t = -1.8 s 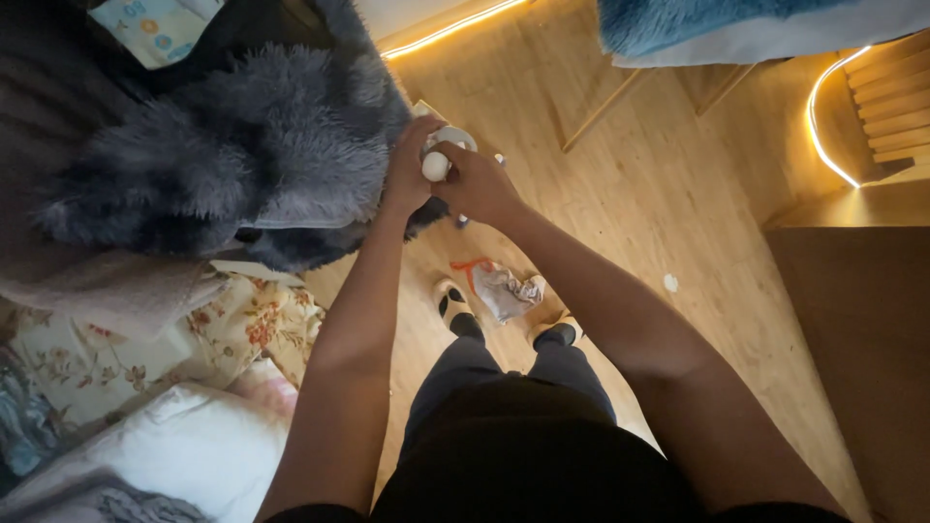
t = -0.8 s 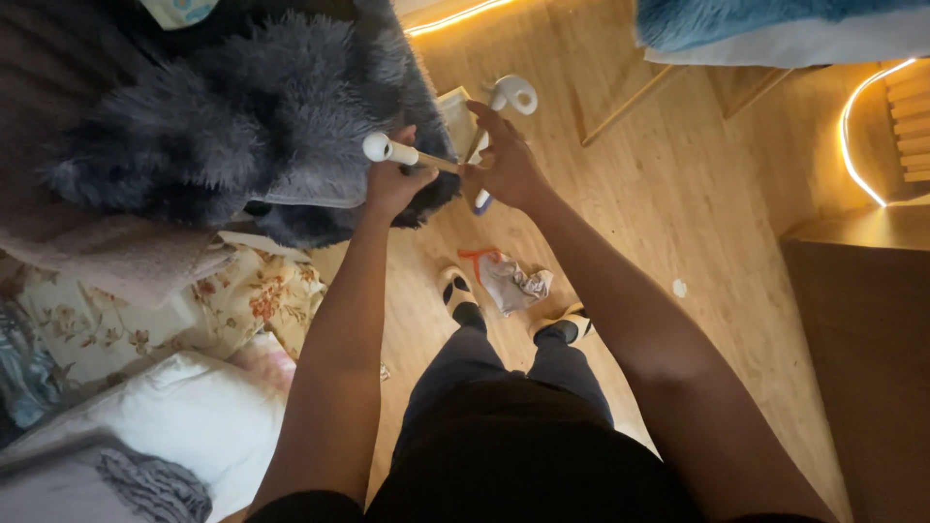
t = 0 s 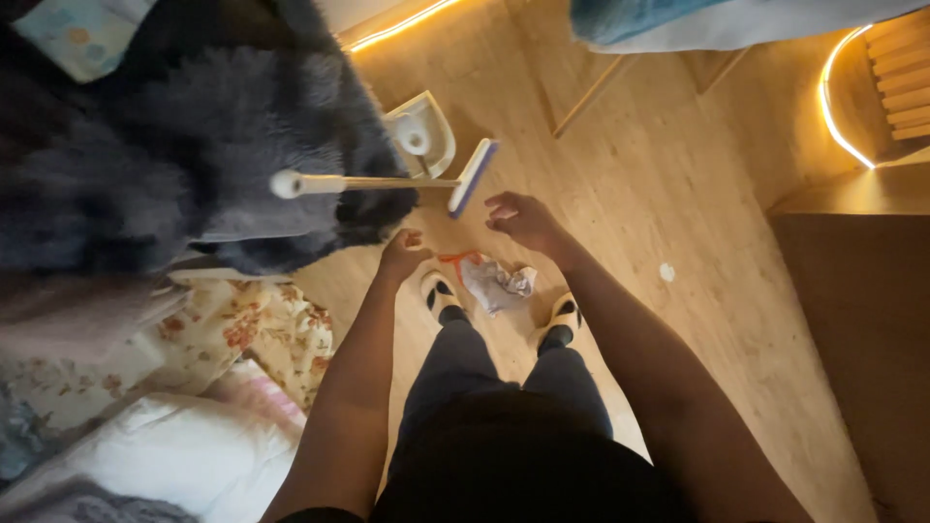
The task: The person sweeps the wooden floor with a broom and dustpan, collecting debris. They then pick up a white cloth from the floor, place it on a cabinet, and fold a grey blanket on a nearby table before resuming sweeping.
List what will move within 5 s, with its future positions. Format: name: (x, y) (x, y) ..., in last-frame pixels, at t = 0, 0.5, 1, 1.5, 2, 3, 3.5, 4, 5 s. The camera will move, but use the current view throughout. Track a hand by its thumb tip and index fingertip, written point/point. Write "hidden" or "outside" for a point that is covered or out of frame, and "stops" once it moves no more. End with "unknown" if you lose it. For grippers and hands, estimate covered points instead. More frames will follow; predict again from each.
white cloth with orange trim: (494, 282) (494, 282) (494, 282) (494, 282) (487, 270) (779, 317) outside outside outside
left hand: (432, 252)/(416, 229) (502, 280)/(492, 262) (483, 298)/(480, 286) (484, 277)/(483, 262) (501, 276)/(496, 260) (775, 294)/(777, 262) outside outside outside
right hand: (490, 224)/(488, 204) (579, 263)/(575, 249) (580, 299)/(579, 286) (541, 280)/(541, 271) (510, 267)/(512, 260) (811, 286)/(807, 285) outside outside outside

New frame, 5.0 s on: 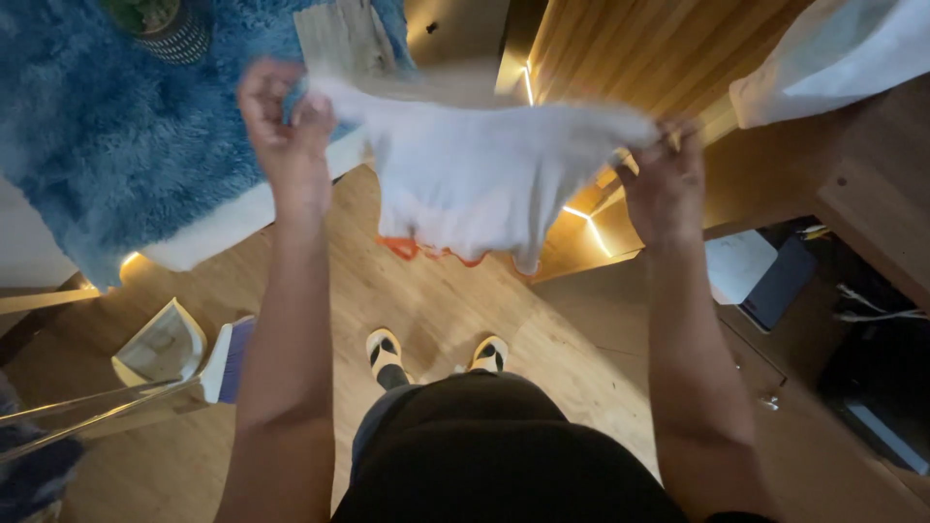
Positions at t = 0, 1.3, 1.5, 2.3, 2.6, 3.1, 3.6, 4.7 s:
white cloth with orange trim: (477, 171) (452, 202) (472, 206) (531, 198) (560, 179) (543, 221) (644, 297) outside
left hand: (351, 115)/(318, 86) (348, 151)/(347, 157) (365, 147)/(364, 158) (405, 142)/(415, 102) (412, 147)/(412, 129) (523, 235)/(538, 230) (601, 260)/(615, 240) (913, 401)/(912, 385)
right hand: (613, 160)/(616, 139) (582, 189)/(571, 205) (613, 179)/(605, 191) (675, 215)/(683, 185) (700, 216)/(718, 200) (537, 246)/(564, 214) (675, 318)/(677, 302) outside

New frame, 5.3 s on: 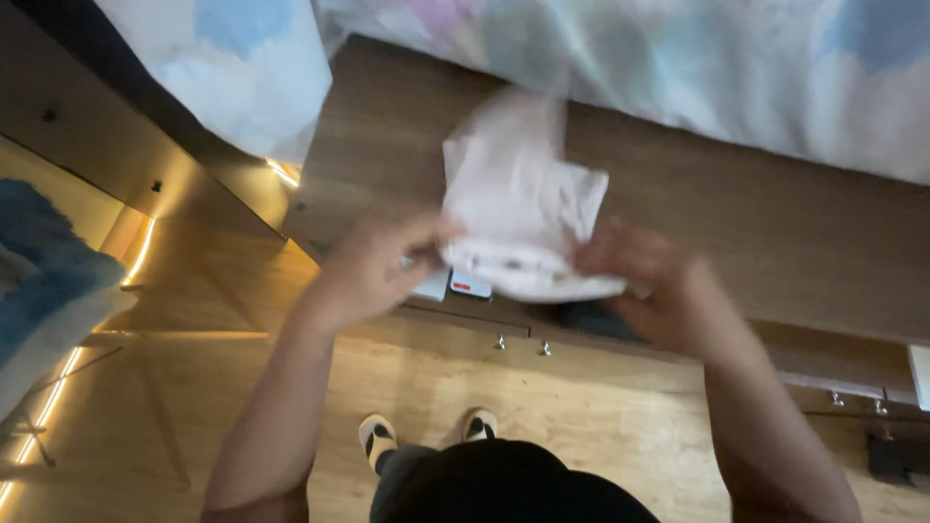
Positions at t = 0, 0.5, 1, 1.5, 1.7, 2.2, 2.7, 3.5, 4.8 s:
white cloth with orange trim: (519, 203) (471, 165) (408, 85) (433, 115) (433, 115) hidden hidden hidden hidden
left hand: (437, 259)/(464, 223) (438, 145)/(422, 109) (417, 125)/(396, 96) (360, 270)/(342, 251) (225, 435)/(216, 425) outside outside outside outside
right hand: (599, 288)/(582, 263) (497, 216)/(491, 164) (422, 176)/(396, 138) (380, 252)/(331, 199) (292, 417)/(239, 384) outside outside outside outside

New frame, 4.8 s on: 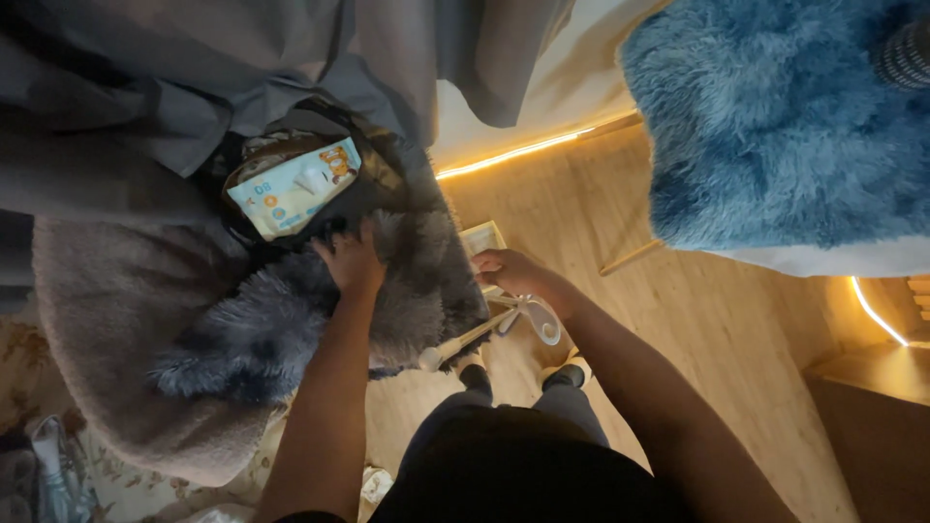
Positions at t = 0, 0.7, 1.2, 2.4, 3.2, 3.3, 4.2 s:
grey furry blanket: (320, 305) (497, 175) (860, 204) (841, 300) (771, 326) (734, 336) outside
left hand: (381, 262)/(363, 220) (478, 192)/(502, 143) (688, 177)/(718, 134) (880, 264)/(879, 247) (808, 285)/(802, 276) (790, 294)/(782, 285) (789, 337)/(795, 283)
right hand: (477, 279)/(472, 260) (519, 247)/(518, 204) outside outside (771, 333)/(803, 283) (757, 343)/(765, 308) outside

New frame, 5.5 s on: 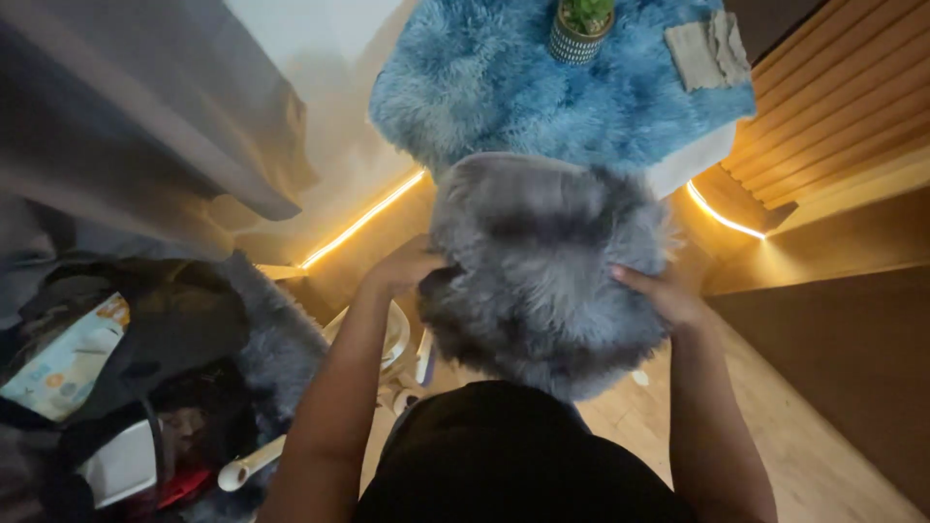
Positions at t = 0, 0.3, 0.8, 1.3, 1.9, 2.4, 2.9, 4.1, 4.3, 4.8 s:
grey furry blanket: (545, 273) (561, 257) (741, 23) (611, 203) (591, 178) (612, 189) outside (506, 1) outside outside
left hand: (454, 270)/(462, 251) (474, 238)/(482, 210) (571, 82)/(567, 46) (554, 204)/(554, 187) (524, 178)/(519, 176) (536, 190)/(521, 187) outside (512, 49)/(485, 35) (519, 75)/(494, 48) (540, 226)/(536, 207)
right hand: (615, 277)/(627, 251) (640, 271)/(652, 226) (842, 69)/(881, 30) (728, 145)/(731, 128) (690, 172)/(685, 168) (717, 149)/(715, 140) outside outside (631, 53)/(637, 23) (553, 240)/(536, 216)

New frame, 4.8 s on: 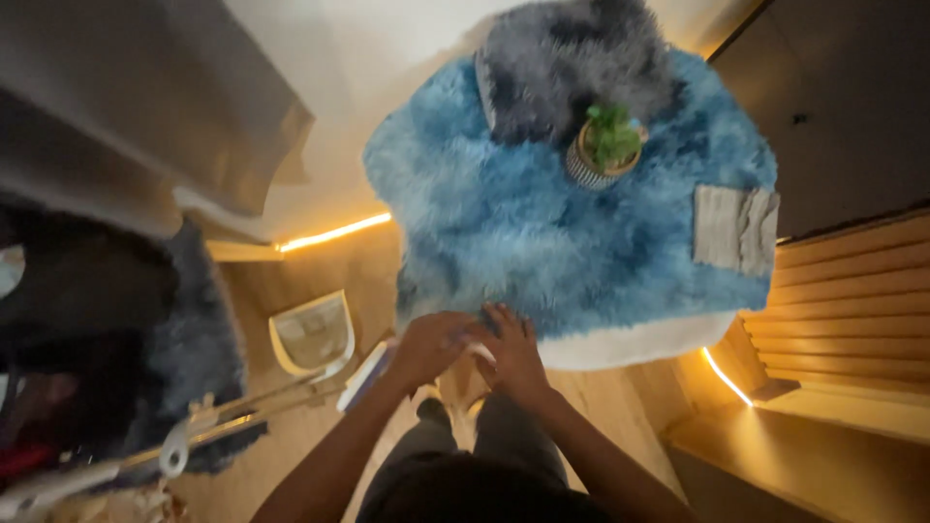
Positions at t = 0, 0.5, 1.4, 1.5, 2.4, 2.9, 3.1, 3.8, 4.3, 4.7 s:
broom with purple bristles: (225, 429) (225, 429) (181, 407) (185, 410) (182, 443) (256, 442) (303, 437) (447, 359) (413, 355) (377, 309)
white long-handled dustpan: (311, 334) (311, 334) (311, 334) (311, 334) (307, 347) (297, 341) (303, 336) (328, 305) (340, 299) (306, 318)
left hand: (466, 343)/(472, 320) (413, 445)/(414, 428) (180, 441)/(171, 404) (187, 429)/(187, 401) (205, 465)/(224, 404) (186, 467)/(206, 396) (205, 395)/(195, 381) (267, 353)/(265, 341) (268, 319)/(260, 305) (204, 346)/(199, 325)
right hand: (477, 360)/(470, 328) (517, 423)/(516, 394) (261, 387)/(268, 381) (239, 387)/(243, 388) (276, 406)/(273, 400) (255, 420)/(243, 429) (299, 451)/(301, 453) (431, 370)/(446, 354) (439, 431)/(445, 417) (390, 369)/(394, 358)

